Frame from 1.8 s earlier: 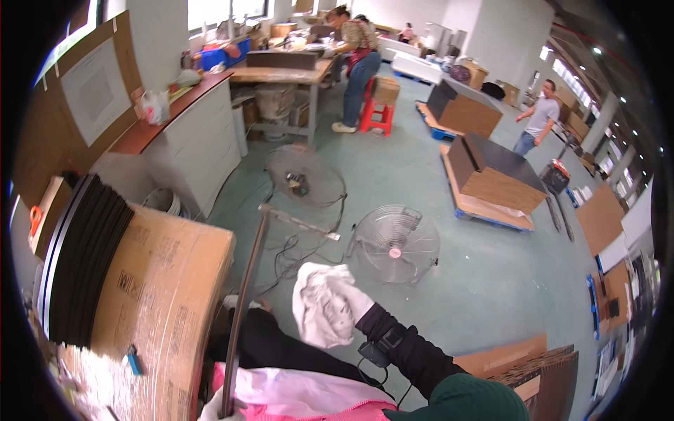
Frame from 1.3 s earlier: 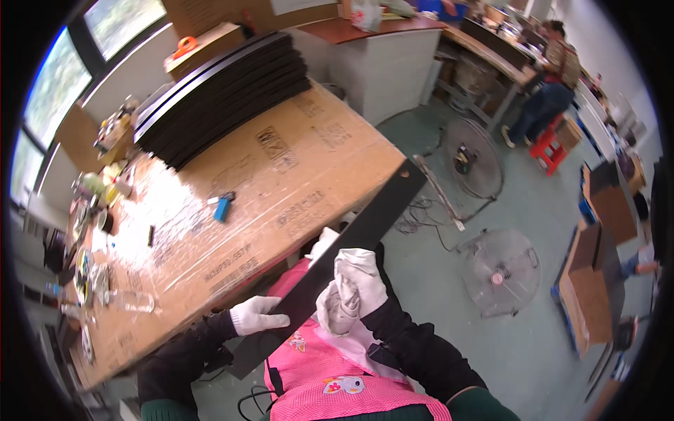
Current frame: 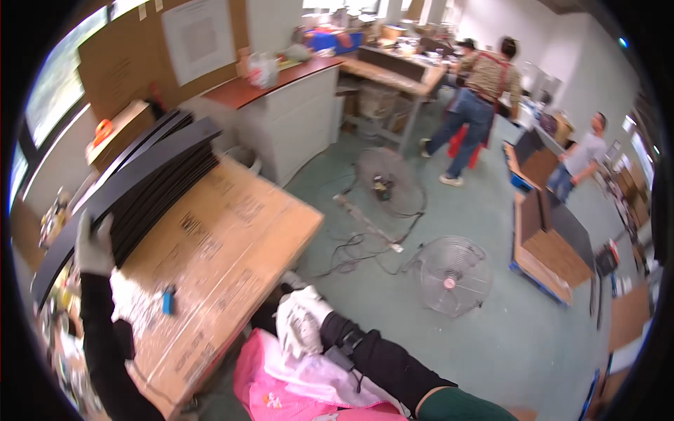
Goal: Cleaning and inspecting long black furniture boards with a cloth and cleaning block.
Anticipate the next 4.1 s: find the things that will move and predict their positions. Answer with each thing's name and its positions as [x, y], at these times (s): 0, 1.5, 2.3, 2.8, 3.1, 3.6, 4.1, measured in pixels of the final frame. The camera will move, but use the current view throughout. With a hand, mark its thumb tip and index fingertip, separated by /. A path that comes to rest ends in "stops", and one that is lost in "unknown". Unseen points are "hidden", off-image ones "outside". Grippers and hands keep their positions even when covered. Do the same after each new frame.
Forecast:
white cleaning cloth: [298, 324] [299, 323] [274, 330] [191, 287] [124, 300] [135, 293] [234, 154]
long black board: [114, 189] [132, 163] stops
long black board: hidden [174, 213] [161, 222] stops
blue cleaning block: [168, 302] hidden [166, 293] [107, 323] [106, 341] [114, 347] [117, 328]
left hand: [96, 216]/[98, 206] [164, 209]/[177, 212] [181, 294]/[171, 279] [117, 326]/[118, 311] [111, 351]/[111, 332] [112, 358]/[113, 338] [117, 340]/[118, 324]
right hand: [297, 294]/[291, 299] [297, 297]/[300, 298] [269, 314]/[261, 305] [172, 273]/[170, 261] [111, 294]/[109, 286] [139, 303]/[124, 290] [219, 151]/[223, 148]

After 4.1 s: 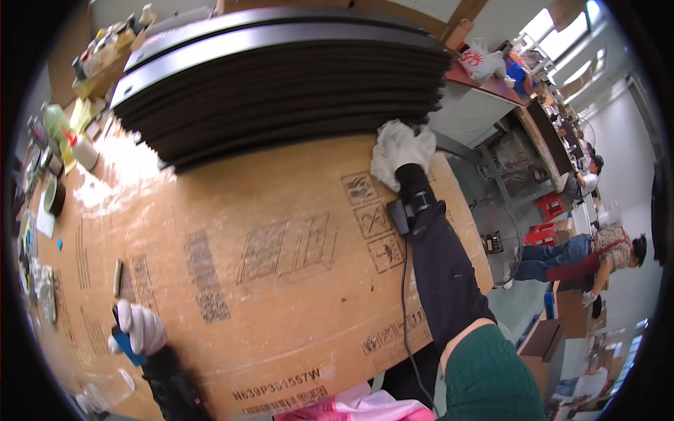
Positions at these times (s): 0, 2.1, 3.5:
white cleaning cloth: [396, 149] [416, 195] [392, 269]
long black board: [290, 137] [409, 131] [263, 170]
blue cleaning block: [126, 343] [328, 130] outside
left hand: [116, 349]/[125, 328] [327, 165]/[319, 121] outside
right hand: [382, 132]/[381, 130] [412, 181]/[418, 184] [380, 266]/[399, 240]

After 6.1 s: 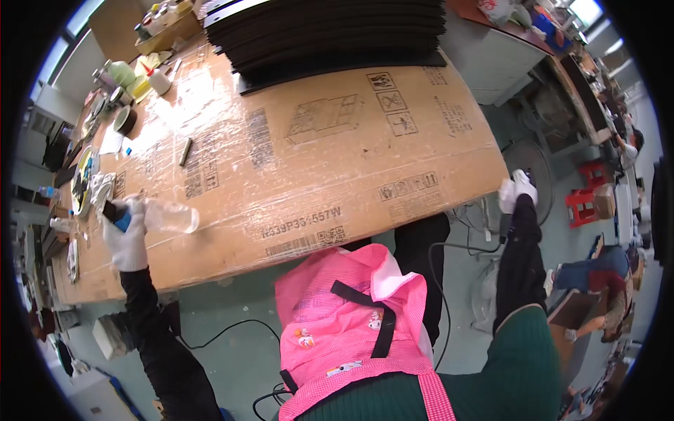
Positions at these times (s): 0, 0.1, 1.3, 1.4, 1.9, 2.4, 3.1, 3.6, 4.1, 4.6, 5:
white cleaning cloth: [511, 194] [508, 187] [212, 210] [202, 173] [127, 238] [168, 256] [283, 208] [275, 211] [278, 210] [260, 227] [278, 212]
blue cleaning block: [120, 219] [133, 202] [154, 211] [161, 261] [168, 337] [141, 319] [165, 183] [161, 171] stops
clear plastic bottle: [168, 217] [179, 204] [180, 147] stops
small grey marker stick: [185, 152] [185, 152] [153, 183] [150, 242] [136, 327] [113, 307] [102, 145] [102, 145] [102, 145] hidden hidden
left hand: [137, 203]/[128, 205] [154, 183]/[143, 187] [157, 191]/[160, 195] [158, 235]/[162, 232] [171, 324]/[164, 320] [147, 300]/[144, 289] [149, 176]/[161, 172] [127, 185]/[146, 175] [220, 139]/[188, 123] [141, 140]/[130, 133] [168, 133]/[143, 145]
right hand: [511, 169]/[513, 171] [506, 168]/[507, 168] [217, 238]/[206, 208] [193, 191]/[201, 159] [128, 254]/[115, 235] [170, 263]/[158, 256] [296, 237]/[281, 214] [291, 239]/[276, 214] [292, 236]/[278, 211] [267, 251]/[260, 237] [269, 233]/[262, 213]

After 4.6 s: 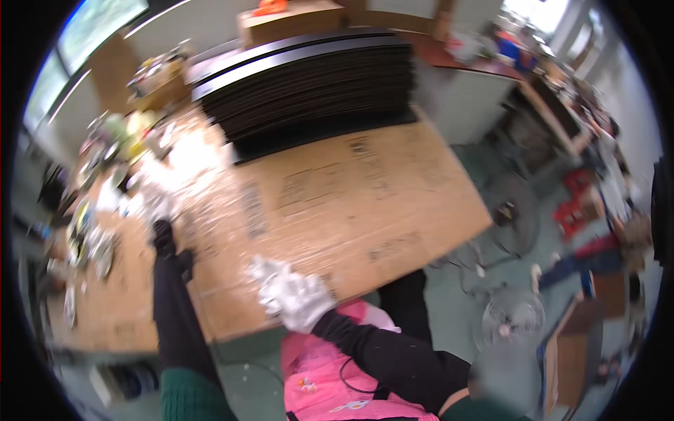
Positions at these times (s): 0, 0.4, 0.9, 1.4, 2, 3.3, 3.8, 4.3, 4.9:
white cleaning cloth: [274, 284] [290, 271] [429, 224] [401, 206] [448, 160] [499, 332] [472, 334] [476, 337] [482, 331]
left hand: [162, 191]/[151, 183] [188, 190]/[164, 197] [223, 287]/[208, 274] [230, 290]/[223, 287] [232, 292]/[226, 289] [484, 335]/[473, 316] [448, 311]/[450, 314] [433, 303]/[431, 301] [466, 343]/[460, 339]
right hand: [279, 305]/[274, 292] [281, 290]/[276, 272] [424, 241]/[420, 226] [403, 231]/[397, 223] [437, 163]/[446, 150] [493, 328]/[500, 318] [513, 326]/[503, 324] [517, 320]/[508, 319] [526, 310]/[508, 309]

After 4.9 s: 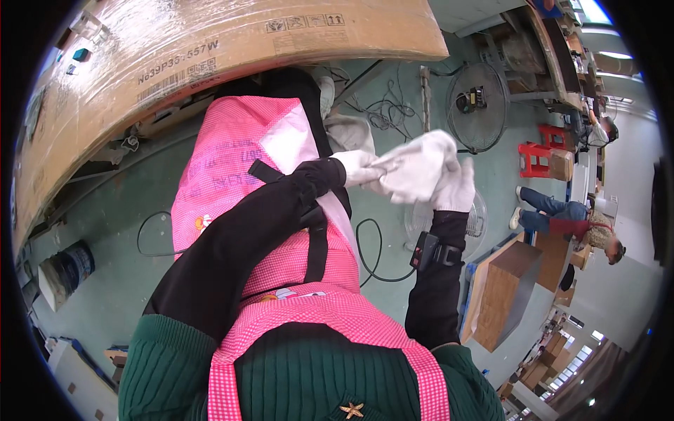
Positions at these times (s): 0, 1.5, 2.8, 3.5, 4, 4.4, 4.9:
white cleaning cloth: [405, 168] [388, 164] [361, 141] [398, 116] [226, 109] [127, 189] [76, 135]
left hand: [383, 180]/[376, 176] [356, 127]/[367, 143] [364, 143]/[373, 138] [374, 146]/[376, 133] [218, 81]/[201, 76] [97, 175]/[95, 182] [167, 239]/[175, 240]
right hand: [468, 159]/[444, 149] [416, 180]/[420, 159] [395, 149]/[359, 152] [407, 108]/[385, 94] [206, 113]/[201, 101] [127, 217]/[122, 205] [84, 157]/[77, 143]

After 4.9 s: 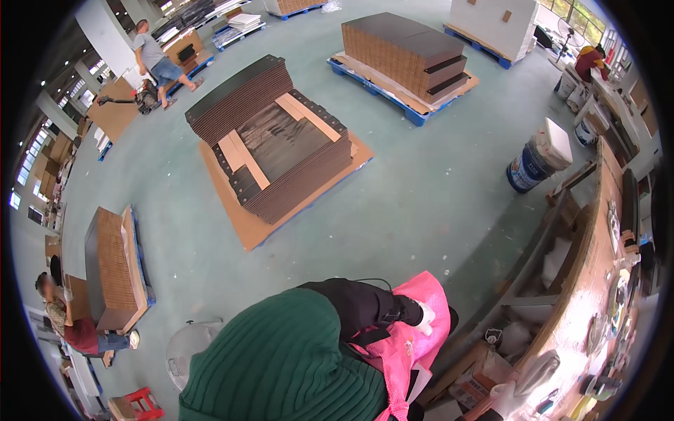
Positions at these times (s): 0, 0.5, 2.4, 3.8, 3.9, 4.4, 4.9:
white cleaning cloth: [521, 387] [543, 319] [618, 259] hidden hidden hidden [550, 372]
left hand: [431, 331]/[425, 322] [421, 314]/[418, 300] unknown
right hand: [512, 378]/[523, 376] [525, 350]/[518, 351] [580, 284]/[590, 281] [518, 235]/[516, 236] [511, 222]/[510, 224] [436, 117]/[437, 118] [414, 162]/[414, 165]

